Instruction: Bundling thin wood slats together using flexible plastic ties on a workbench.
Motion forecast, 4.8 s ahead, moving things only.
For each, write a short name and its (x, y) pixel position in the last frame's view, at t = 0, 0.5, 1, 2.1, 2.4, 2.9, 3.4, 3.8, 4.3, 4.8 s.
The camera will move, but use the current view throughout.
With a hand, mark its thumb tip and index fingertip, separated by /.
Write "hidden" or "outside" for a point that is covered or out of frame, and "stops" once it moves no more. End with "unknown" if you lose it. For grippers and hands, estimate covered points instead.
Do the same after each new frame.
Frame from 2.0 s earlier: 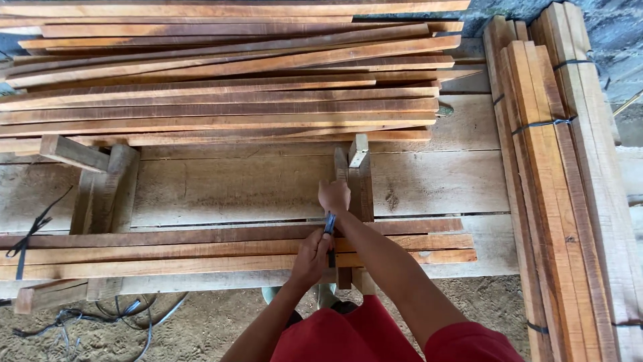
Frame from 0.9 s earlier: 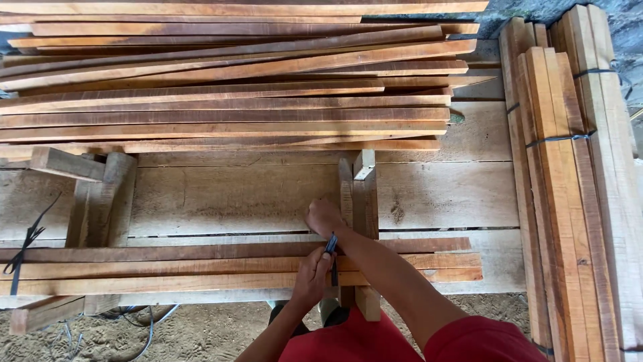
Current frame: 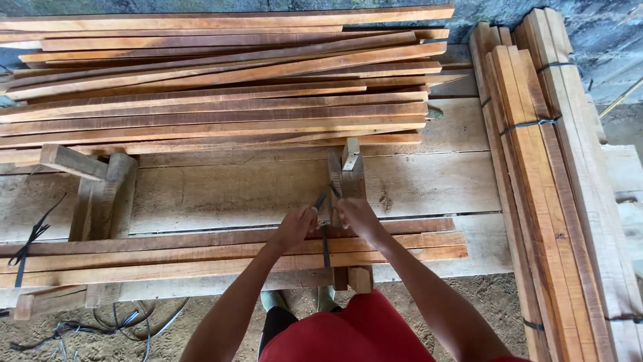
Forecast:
left hand: (315, 208)/(316, 225) (309, 201)/(320, 206) (318, 216)/(318, 217) (331, 219)/(325, 222) (329, 219)/(328, 222) (326, 222)/(327, 223) (321, 230)/(311, 225) (321, 228)/(305, 224) (325, 227)/(324, 221) (326, 220)/(321, 223)
right hand: (341, 203)/(340, 218) (330, 239)/(326, 235) (332, 237)/(330, 235) (321, 206)/(323, 186) (335, 224)/(328, 217) (331, 227)/(326, 220) (325, 231)/(323, 225) (322, 216)/(324, 223) (322, 210)/(331, 217) (322, 205)/(339, 218)

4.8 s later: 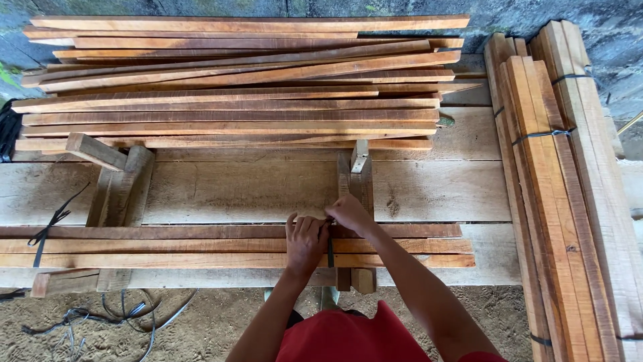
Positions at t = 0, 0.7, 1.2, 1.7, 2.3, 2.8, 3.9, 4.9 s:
tied bundle of thin wood slats: (209, 246) (209, 246) (209, 246) (209, 246) (202, 251) (205, 232) (211, 186) (222, 183)
black plastic tie: (330, 225) (327, 218) (321, 225) (319, 236) (314, 244) (325, 232) (318, 181) (332, 184)
left hand: (326, 223)/(321, 226) (325, 227)/(321, 237) (318, 239)/(314, 240) (163, 243)/(157, 228) (147, 279)/(140, 236) (148, 241)/(157, 215) (162, 197)/(146, 171) (178, 201)/(174, 169)
right hand: (323, 208)/(339, 221) (314, 192)/(326, 198) (319, 194)/(324, 195) (258, 220)/(269, 222) (243, 254)/(259, 231) (259, 219)/(275, 226) (245, 195)/(259, 168) (273, 202)/(273, 168)

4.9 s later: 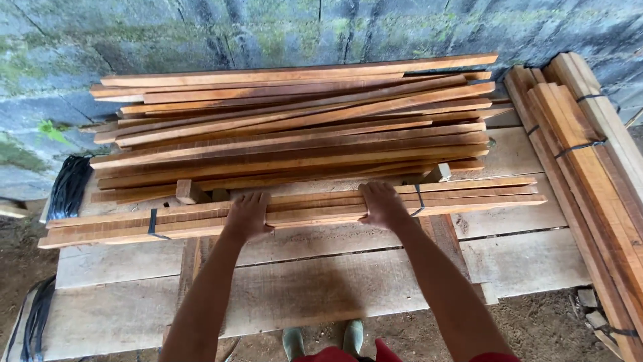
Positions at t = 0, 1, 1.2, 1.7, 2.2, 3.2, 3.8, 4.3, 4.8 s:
tied bundle of thin wood slats: (299, 210) (299, 244) (300, 238) (299, 218) (299, 219) (302, 221) (298, 228) stops
black plastic tie: (419, 197) (427, 225) (425, 218) (416, 204) (415, 205) (423, 212) (431, 214) (431, 215) (437, 213)
left hand: (269, 231)/(266, 199) (269, 268)/(266, 236) (271, 265)/(272, 219) (279, 252)/(265, 205) (274, 242)/(267, 202) (255, 249)/(274, 210) (299, 250)/(293, 213) (269, 248)/(265, 215) (255, 253)/(247, 222)
right hand: (363, 221)/(361, 188) (365, 256)/(364, 224) (358, 247)/(357, 210) (353, 240)/(362, 188) (357, 237)/(359, 188) (372, 238)/(352, 201) (329, 249)/(332, 213) (372, 240)/(374, 210) (383, 241)/(387, 212)

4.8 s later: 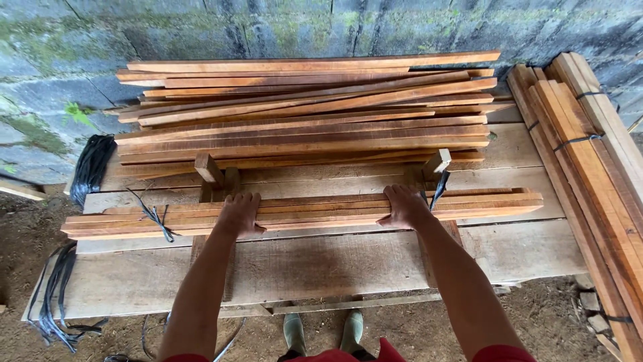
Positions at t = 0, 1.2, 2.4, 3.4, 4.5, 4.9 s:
tied bundle of thin wood slats: (306, 213) (310, 209) (310, 196) (322, 195) (362, 180) (406, 189)
black plastic tie: (435, 199) (422, 193) (419, 181) (426, 175) (592, 223) outside
left hand: (261, 231)/(255, 201) (263, 217)/(251, 192) (269, 217)/(256, 183) (290, 197)/(295, 208) (322, 191)/(312, 180) (358, 188)/(349, 171)
right hand: (383, 224)/(387, 196) (379, 206)/(389, 182) (378, 193)/(387, 172) (352, 177)/(378, 188) (464, 194)/(483, 183) (515, 229)/(539, 222)

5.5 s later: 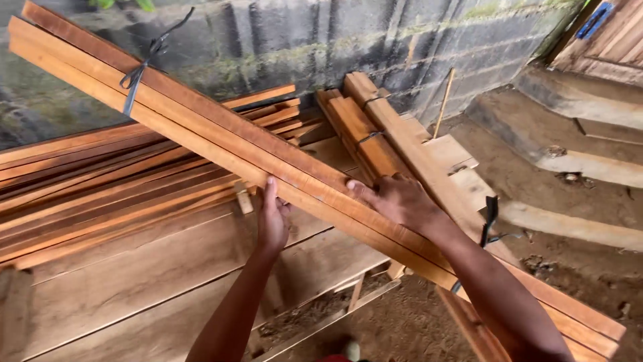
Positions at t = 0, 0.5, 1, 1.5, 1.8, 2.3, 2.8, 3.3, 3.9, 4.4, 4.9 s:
tied bundle of thin wood slats: (306, 186) (380, 170) (414, 161) (427, 171) (430, 169) (424, 165) (415, 169) (417, 163) (412, 158) (406, 112) (406, 112)
black plastic tie: (483, 241) (547, 216) (538, 241) (532, 259) (531, 259) (533, 243) (534, 228) (536, 213) (532, 217) (523, 235) (523, 235)
left hand: (270, 182)/(265, 176) (375, 137)/(364, 146) (415, 134)/(403, 149) (445, 143)/(419, 157) (449, 143)/(423, 154) (449, 152)/(429, 153) (427, 160)/(409, 155) (429, 153)/(422, 137) (420, 172)/(420, 162) (323, 191)/(321, 171) (165, 258)/(151, 227)
right hand: (349, 187)/(376, 209) (406, 137)/(420, 164) (449, 129)/(455, 159) (459, 149)/(462, 177) (459, 147)/(464, 175) (439, 176)/(450, 147) (431, 172)/(440, 143) (431, 156)/(435, 136) (426, 173)/(431, 148) (349, 185)/(353, 158) (234, 228)/(234, 198)

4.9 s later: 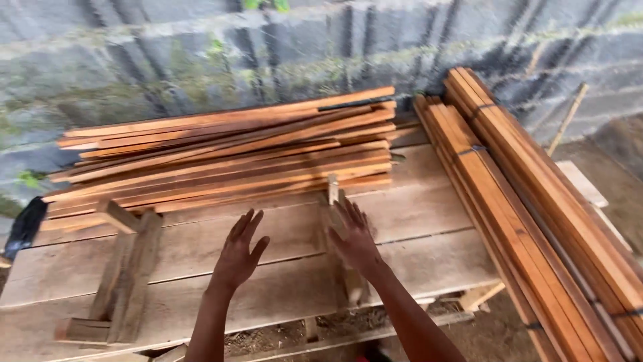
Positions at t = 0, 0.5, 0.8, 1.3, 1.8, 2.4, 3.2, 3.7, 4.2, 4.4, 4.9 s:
left hand: (269, 240)/(263, 211) (243, 231)/(235, 204) (217, 210)/(211, 185) (198, 207)/(210, 178) (221, 215)/(227, 200) (179, 234)/(176, 225) (156, 267)/(136, 241) (183, 238)/(185, 229) (184, 208)/(178, 191) (192, 208)/(181, 193) (191, 207)/(175, 190)
right hand: (327, 229)/(332, 202) (295, 205)/(301, 179) (269, 193)/(276, 176) (218, 203)/(218, 188) (222, 219)/(228, 210) (292, 214)/(296, 200) (330, 232)/(346, 210) (296, 211)/(303, 202) (275, 188)/(277, 167) (270, 192)/(278, 170) (268, 192)/(278, 170)

